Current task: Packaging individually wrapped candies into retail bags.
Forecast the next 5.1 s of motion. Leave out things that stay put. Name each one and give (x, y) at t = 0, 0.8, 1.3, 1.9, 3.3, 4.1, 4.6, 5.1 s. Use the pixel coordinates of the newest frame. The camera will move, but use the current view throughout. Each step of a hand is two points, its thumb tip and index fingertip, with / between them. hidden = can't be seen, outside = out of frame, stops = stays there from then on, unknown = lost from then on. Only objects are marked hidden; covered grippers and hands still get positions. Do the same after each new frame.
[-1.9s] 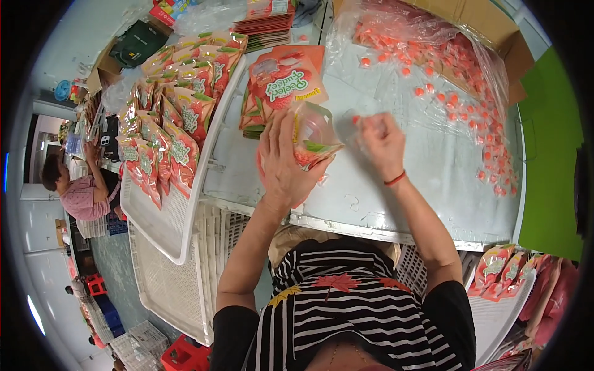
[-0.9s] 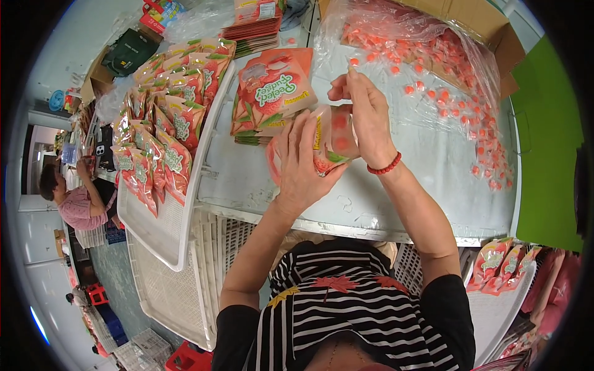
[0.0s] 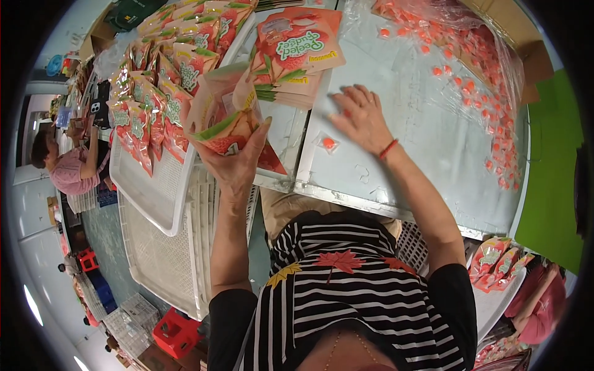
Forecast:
peach-print Peeled Fudge pouch: (227, 116) (320, 102) (346, 97) (294, 107) (318, 149) (331, 143) (332, 155) (325, 134)
handful of wrapped orange candies: (347, 109) (398, 101) (371, 77) hidden hidden hidden hidden hidden
wrapped orange candy: (329, 144) (329, 144) (339, 137) (352, 130) hidden hidden hidden hidden
left hand: (269, 126)/(192, 100) (340, 118)/(292, 69) (363, 122)/(323, 67) (329, 119)/(258, 79) (289, 111)/(293, 96) (325, 124)/(330, 116) (327, 136)/(331, 126) (317, 122)/(324, 115)
right hand: (335, 115)/(337, 95) (400, 72)/(397, 86) (385, 44)/(362, 56) (353, 128)/(354, 117) (364, 120)/(371, 114) (354, 135)/(363, 121) (340, 147)/(356, 134) (361, 139)/(361, 108)

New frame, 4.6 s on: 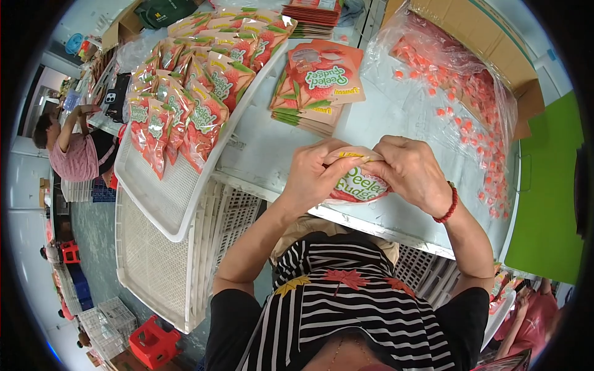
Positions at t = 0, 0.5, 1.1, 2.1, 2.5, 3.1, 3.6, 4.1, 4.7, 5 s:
peach-print Peeled Fudge pouch: (356, 176) (353, 157) (362, 159) (348, 176) (339, 171) (256, 140) (150, 141) (136, 117) (125, 117) (133, 116)
left hand: (354, 160)/(357, 152) (347, 147)/(352, 142) (343, 151)/(349, 143) (343, 156)/(345, 148) (331, 150)/(337, 144) (275, 135)/(237, 104) (177, 143)/(156, 136) (144, 124)/(130, 125) (145, 118)/(126, 125) (199, 77)/(185, 68)
right hand: (366, 170)/(378, 161) (384, 164)/(387, 139) (384, 159)/(389, 150) (366, 169)/(377, 161) (369, 168)/(377, 159) (334, 140)/(341, 133) (211, 188)/(193, 163) (335, 180)/(333, 176) (339, 198)/(341, 190) (350, 196)/(351, 190)

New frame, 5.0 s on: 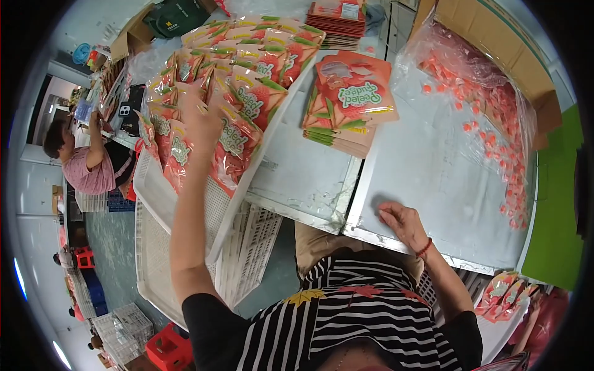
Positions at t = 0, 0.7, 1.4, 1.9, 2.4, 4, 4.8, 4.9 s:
peach-print Peeled Fudge pouch: (357, 91) (357, 88) (403, 134) (416, 132) (425, 155) (423, 167) (414, 148) (412, 149)
left hand: (221, 96)/(204, 86) (351, 119)/(348, 115) (397, 161)/(390, 159) (415, 167)/(425, 155) (428, 196)/(444, 183) (423, 193)/(436, 146) (410, 181)/(406, 126) (409, 181)/(404, 125)
right hand: (381, 215)/(381, 209) (377, 212)/(375, 205) (415, 163)/(407, 168) (425, 171)/(427, 177) (445, 177)/(433, 168) (461, 157)/(461, 150) (424, 47)/(421, 40) (423, 46)/(420, 39)

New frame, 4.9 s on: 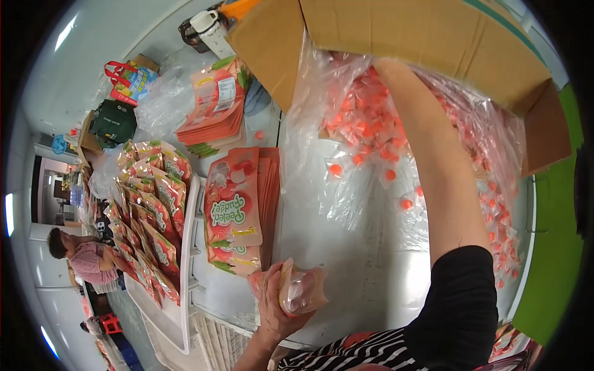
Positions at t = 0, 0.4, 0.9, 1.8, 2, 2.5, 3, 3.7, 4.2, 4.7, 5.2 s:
peach-print Peeled Fudge pouch: (295, 288) (291, 282) (269, 309) (245, 314) (236, 321) (235, 323) (242, 319) (245, 324) (231, 323) (225, 315) (233, 324)
small group of wrapped orange candies: hidden hidden hidden (339, 287) (340, 300) stops
left hand: (318, 299)/(285, 262) (311, 299)/(274, 259) (291, 323)/(249, 290) (269, 329)/(238, 304) (255, 330)/(235, 316) (260, 334)/(241, 323) (257, 326)/(249, 328) (268, 338)/(220, 304) (254, 337)/(210, 301) (244, 323)/(236, 333) (252, 331)/(246, 339)
right hand: (335, 95)/(334, 81) (366, 104)/(364, 90) (442, 155)/(441, 127) (347, 282)/(346, 258) (413, 245)/(401, 231) (386, 281)/(381, 271) (364, 279)/(370, 266) (271, 261)/(280, 263) (204, 170)/(206, 168) (429, 266)/(430, 254) (407, 255)/(414, 242)

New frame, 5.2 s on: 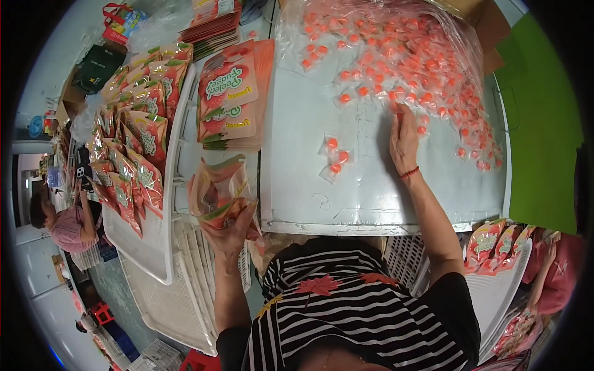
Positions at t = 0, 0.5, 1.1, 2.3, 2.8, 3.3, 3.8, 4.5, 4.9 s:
small group of wrapped orange candies: (337, 156) (337, 156) (337, 156) (337, 155) (305, 149) stops
left hand: (243, 202)/(236, 215) (242, 200)/(233, 211) (248, 200)/(237, 203) (251, 201)/(239, 207) (247, 206)/(210, 190) (245, 197)/(236, 204) (253, 200)/(238, 203) (255, 198)/(247, 210) (242, 202)/(233, 214)
right hand: (393, 117)/(396, 104) (377, 81)/(374, 70) (401, 104)/(394, 96) (351, 172)/(347, 128) (295, 170)/(294, 142) (356, 94)/(361, 76) (407, 84)/(391, 79) (385, 169)/(385, 158) (424, 155)/(426, 146)

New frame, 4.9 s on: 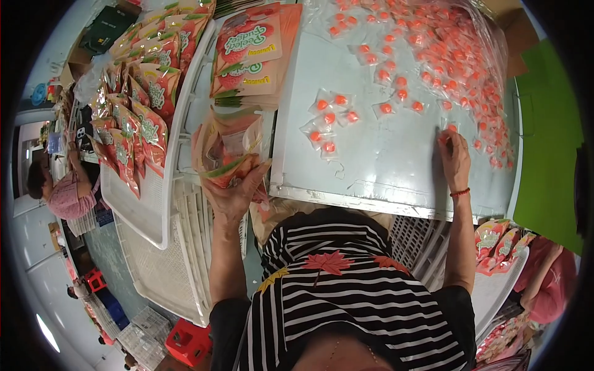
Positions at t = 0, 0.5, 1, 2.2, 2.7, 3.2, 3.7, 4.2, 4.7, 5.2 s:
peach-print Peeled Fudge pouch: (228, 151) (232, 147) (236, 148) (232, 152) (231, 149) (231, 148) (232, 148) (236, 151) (239, 152) (277, 138)
left hand: (255, 162)/(244, 174) (258, 161)/(247, 170) (259, 158)/(248, 169) (254, 164)/(246, 175) (253, 160)/(243, 165) (252, 159)/(240, 161) (254, 156)/(241, 161) (260, 163)/(252, 174) (260, 167)/(250, 172) (300, 155)/(262, 111)
right hand: (441, 142)/(444, 133) (441, 128)/(443, 117) (391, 81)/(386, 70) (355, 129)/(356, 108) (388, 36)/(389, 26) (426, 46)/(417, 41) (345, 72)/(346, 60) (423, 83)/(424, 76) (393, 97)/(392, 82) (332, 124)/(328, 92)

